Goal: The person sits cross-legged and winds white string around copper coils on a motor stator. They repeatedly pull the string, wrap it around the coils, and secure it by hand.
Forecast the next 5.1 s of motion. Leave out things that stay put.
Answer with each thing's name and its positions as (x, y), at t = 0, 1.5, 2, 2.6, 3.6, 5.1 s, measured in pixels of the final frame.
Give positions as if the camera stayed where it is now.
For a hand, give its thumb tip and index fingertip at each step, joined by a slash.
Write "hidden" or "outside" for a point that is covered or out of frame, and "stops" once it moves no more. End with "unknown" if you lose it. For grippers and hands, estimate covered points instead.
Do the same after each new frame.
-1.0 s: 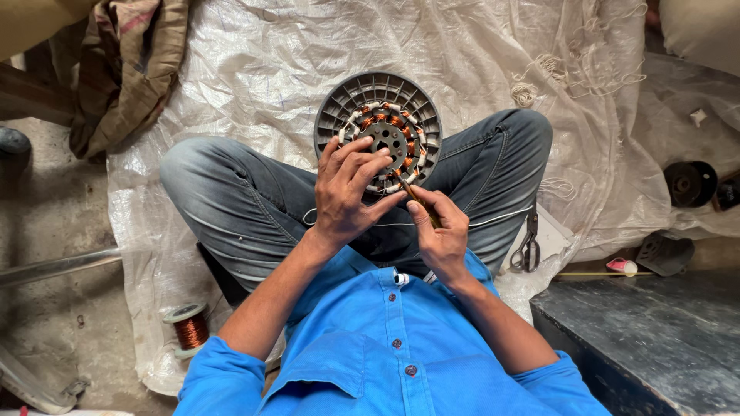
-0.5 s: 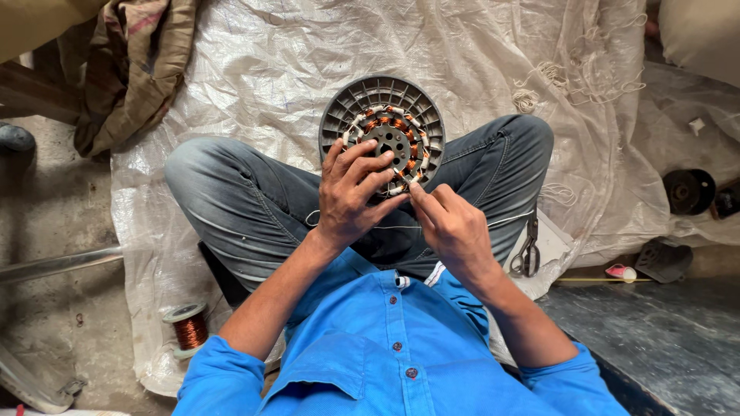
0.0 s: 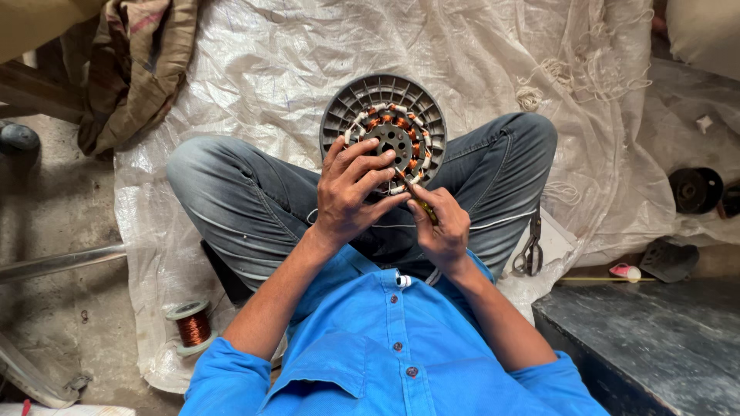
yellow-handled screwdriver: (420, 199) (464, 101) stops
long white string: (398, 226) (392, 206) (385, 214) (359, 238) (365, 245) (369, 230)
left hand: (404, 195)/(391, 176) (393, 248)/(395, 238) (377, 203)/(375, 182) (365, 204)/(373, 188) (264, 281)/(272, 280) (343, 239)/(348, 234)
right hand: (408, 199)/(413, 183) (390, 224)/(378, 223) (386, 226)/(372, 222) (356, 264)/(350, 255) (468, 216)/(464, 211) (398, 239)/(401, 227)

